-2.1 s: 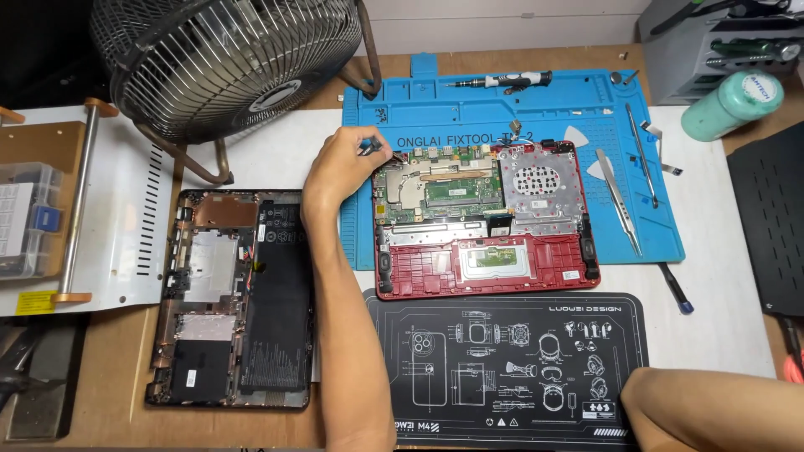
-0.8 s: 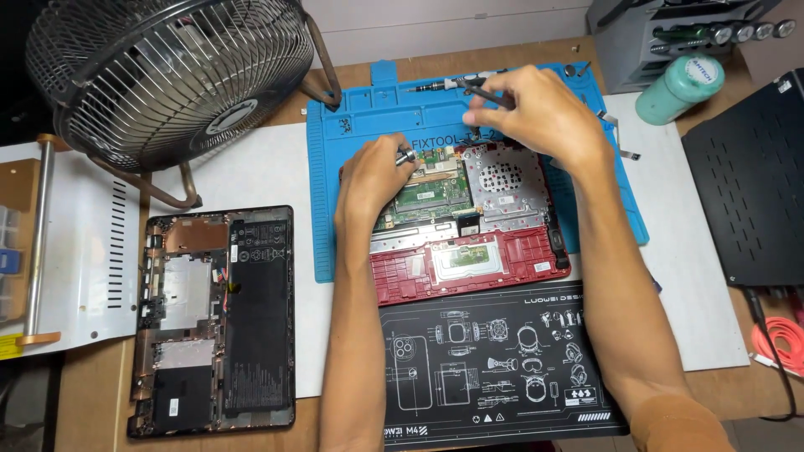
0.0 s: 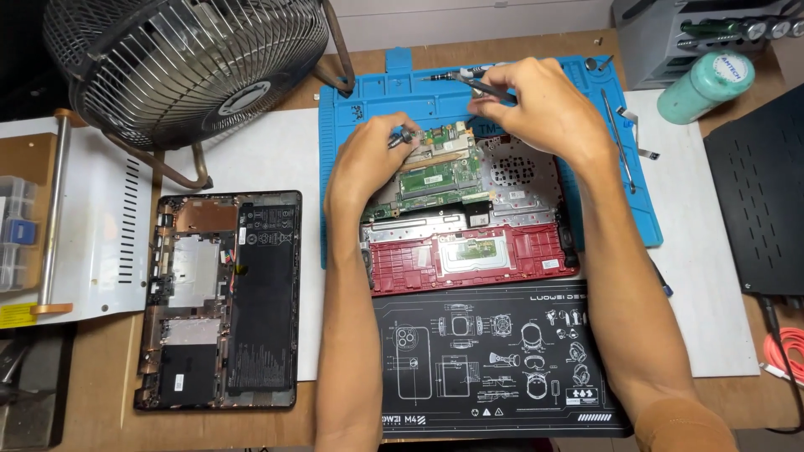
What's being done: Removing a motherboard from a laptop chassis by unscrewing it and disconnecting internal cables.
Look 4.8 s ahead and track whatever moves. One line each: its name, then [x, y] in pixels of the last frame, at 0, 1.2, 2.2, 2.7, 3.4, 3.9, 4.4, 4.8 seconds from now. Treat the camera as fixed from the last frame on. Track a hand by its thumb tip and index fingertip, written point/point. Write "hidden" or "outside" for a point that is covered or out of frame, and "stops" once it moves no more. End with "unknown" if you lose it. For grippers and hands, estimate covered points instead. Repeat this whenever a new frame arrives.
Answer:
green laptop motherboard: [430, 171] [415, 168] [417, 152] [427, 109] [392, 117] [215, 284] [190, 281] [187, 274]
metal precision screwdriver: [400, 137] [360, 137] [359, 125] [337, 104] [295, 136] [132, 322] [134, 294] [141, 283]
black plastic pry tool: [490, 90] [496, 88] [524, 64] [535, 76] [491, 130] [273, 367] [241, 367] [244, 358]
left hand: [414, 141]/[415, 137] [384, 143]/[382, 144] [382, 126]/[386, 123] [369, 94]/[372, 96] [325, 118]/[335, 110] [165, 288]/[171, 252] [153, 279]/[155, 273] [148, 273]/[148, 270]
right hand: [471, 108]/[496, 120] [478, 98]/[487, 108] [479, 84]/[505, 89] [488, 112]/[500, 93] [433, 136]/[426, 111] [273, 326]/[236, 319] [233, 336]/[198, 325] [247, 327]/[194, 316]

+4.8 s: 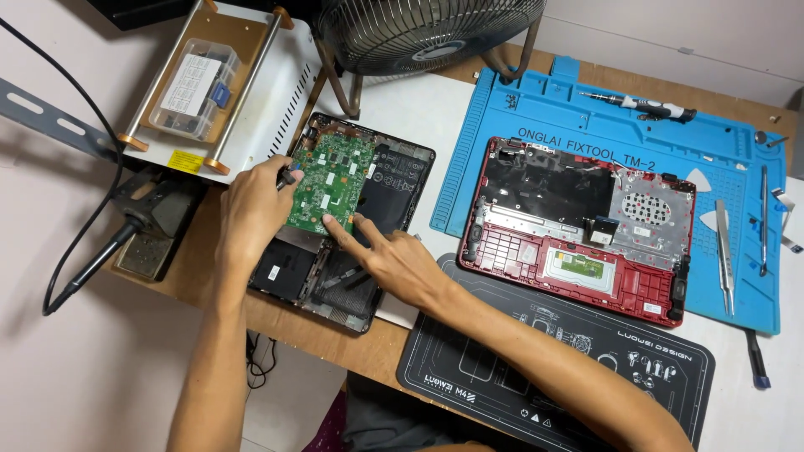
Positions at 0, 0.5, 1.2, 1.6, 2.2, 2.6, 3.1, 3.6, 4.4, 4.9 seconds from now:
green laptop motherboard: [327, 185] [328, 176] [339, 168] [338, 166] [343, 165] [345, 165] [345, 165] [344, 166] [335, 164] [326, 176]
metal precision screwdriver: [284, 177] [278, 168] hidden hidden hidden hidden hidden hidden hidden [323, 245]
black plastic pry tool: [352, 274] [342, 267] [335, 268] [337, 268] [337, 268] [336, 267] [338, 268] [338, 269] [363, 232] [359, 237]
left hand: [296, 171]/[290, 169] [296, 164]/[291, 164] [323, 182]/[304, 170] [346, 192]/[309, 170] [356, 198]/[312, 166] [356, 197]/[315, 167] [354, 195]/[315, 167] [353, 195]/[311, 168] [352, 196]/[322, 173] [334, 210]/[333, 208]
right hand: [363, 249]/[327, 221] [363, 243]/[324, 212] [340, 248]/[334, 216] [340, 248]/[340, 223] [343, 247]/[337, 228] [352, 250]/[338, 228] [354, 248]/[335, 225] [344, 247]/[333, 223] [383, 221]/[370, 193] [387, 229]/[370, 200]

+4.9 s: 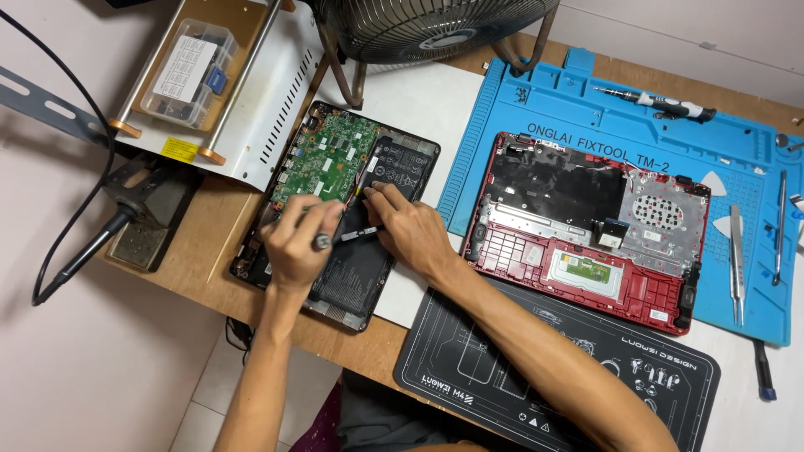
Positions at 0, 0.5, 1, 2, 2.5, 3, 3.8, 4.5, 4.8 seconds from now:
metal precision screwdriver: [320, 241] [188, 221] [200, 217] [255, 224] [259, 219] [239, 227] [250, 263] [241, 257] [298, 220]
black plastic pry tool: [358, 234] [354, 244] [326, 255] [329, 263] [339, 263] [344, 253] [341, 254] [348, 252] [384, 224]
left hand: [333, 206]/[331, 203] [110, 196]/[168, 193] [124, 193]/[180, 193] [269, 228]/[261, 204] [264, 222]/[265, 211] [251, 223]/[260, 213] [255, 247]/[255, 240] [259, 245]/[254, 230] [314, 192]/[315, 213]
right hand: [387, 226]/[370, 196] [380, 213]/[345, 187] [315, 255]/[325, 209] [326, 254]/[325, 217] [333, 242]/[333, 223] [330, 236]/[331, 211] [338, 230]/[333, 210] [346, 233]/[333, 205] [380, 208]/[369, 187]

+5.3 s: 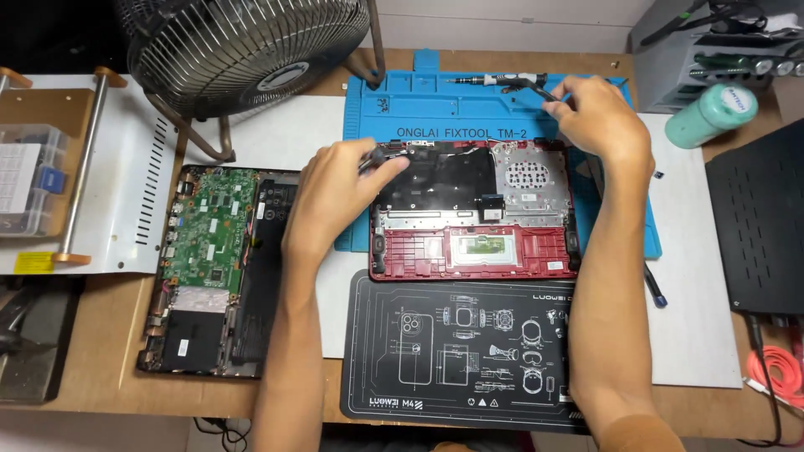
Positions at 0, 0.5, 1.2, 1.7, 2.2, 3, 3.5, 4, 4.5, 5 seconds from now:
metal precision screwdriver: [374, 159] [430, 111] [440, 107] [421, 122] [395, 114] [484, 144] [526, 188] [537, 199] [542, 205] [549, 221]
black plastic pry tool: [548, 95] [567, 119] hidden hidden [579, 126] stops
left hand: [394, 163]/[361, 189] [431, 120]/[434, 118] [444, 122]/[448, 112] [424, 127]/[423, 130] [398, 115]/[392, 118] [487, 155]/[467, 166] [515, 193]/[518, 192] [522, 199]/[532, 194] [535, 210]/[536, 204] [539, 228]/[540, 218]
right hand: [547, 107]/[548, 103] [564, 130]/[566, 117] [473, 114]/[478, 100] [494, 117]/[500, 99] [507, 108]/[511, 88] [562, 186]/[558, 182] [568, 193]/[565, 189] [562, 195]/[559, 193] [603, 176]/[586, 172] [586, 183]/[575, 176]

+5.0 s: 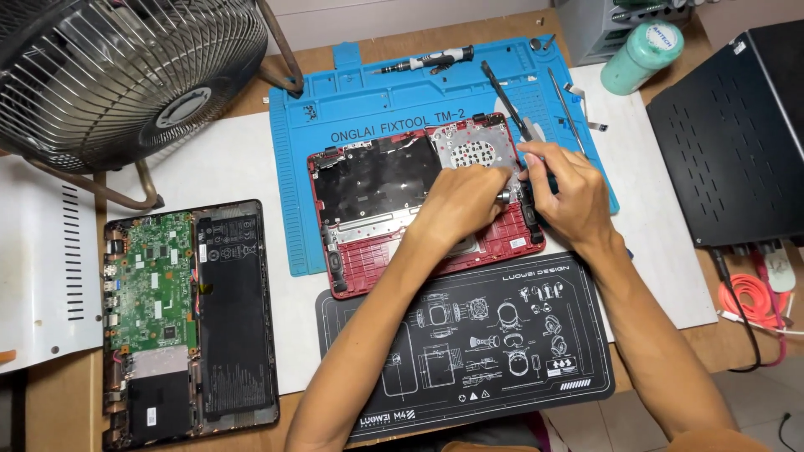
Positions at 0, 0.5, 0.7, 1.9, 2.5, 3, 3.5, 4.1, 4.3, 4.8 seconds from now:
metal precision screwdriver: [504, 197] [505, 198] [505, 197] [483, 193] [471, 189] [470, 188] [464, 196] [436, 166] [412, 157] [360, 225]
small black laptop speaker: [530, 217] [530, 217] [530, 217] [527, 220] [522, 225] [512, 194] [497, 193] [458, 200] stops
left hand: [495, 206]/[494, 196] [497, 210]/[498, 193] [497, 213]/[498, 197] [479, 205]/[478, 197] [474, 210]/[480, 203] [472, 210]/[476, 201] [468, 222]/[462, 209] [452, 187]/[446, 181] [428, 167]/[421, 162] [363, 199]/[357, 210]
right hand: [530, 154]/[517, 148] [513, 164]/[509, 167] [510, 164]/[508, 167] [525, 212]/[509, 167] [525, 216]/[507, 169] [519, 174]/[517, 149] [493, 190]/[483, 178] [468, 218]/[470, 209] [460, 221]/[463, 213] [431, 217]/[429, 214]

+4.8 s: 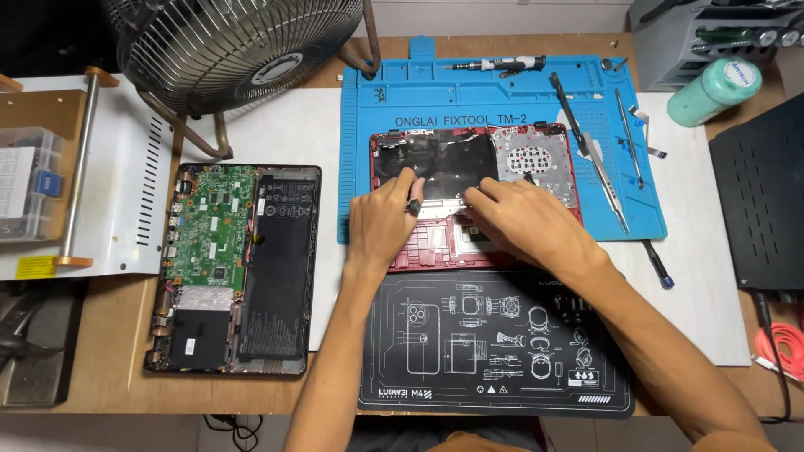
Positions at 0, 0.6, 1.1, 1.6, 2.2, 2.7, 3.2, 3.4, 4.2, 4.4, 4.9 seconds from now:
metal precision screwdriver: [413, 205] [395, 203] [390, 205] [388, 205] [370, 199] [375, 201] [375, 201] [376, 202] [379, 203] [388, 208] [396, 214]
small black laptop speaker: [530, 181] [530, 181] [530, 181] [530, 181] [530, 181] [530, 181] [530, 181] [530, 181] [545, 184] [548, 184] [554, 185]
small black laptop speaker: [383, 242] [383, 242] [383, 242] [383, 242] [383, 242] [383, 242] [383, 242] [383, 242] [411, 180] [420, 183] [426, 182]
left hand: [421, 181]/[412, 190] [403, 181]/[401, 190] [397, 180]/[396, 193] [390, 179]/[387, 191] [371, 175]/[369, 188] [376, 178]/[375, 190] [376, 178]/[376, 190] [376, 178]/[376, 192] [390, 178]/[383, 197] [401, 184]/[392, 199] [412, 195]/[401, 183]
right hand: [482, 208]/[481, 205] [457, 215]/[463, 210] [456, 217]/[450, 207] [451, 225]/[450, 220] [437, 228]/[432, 222] [433, 216]/[426, 210] [429, 226]/[423, 218] [421, 226]/[414, 218] [434, 167]/[433, 169] [451, 150]/[452, 150] [535, 166]/[544, 168]

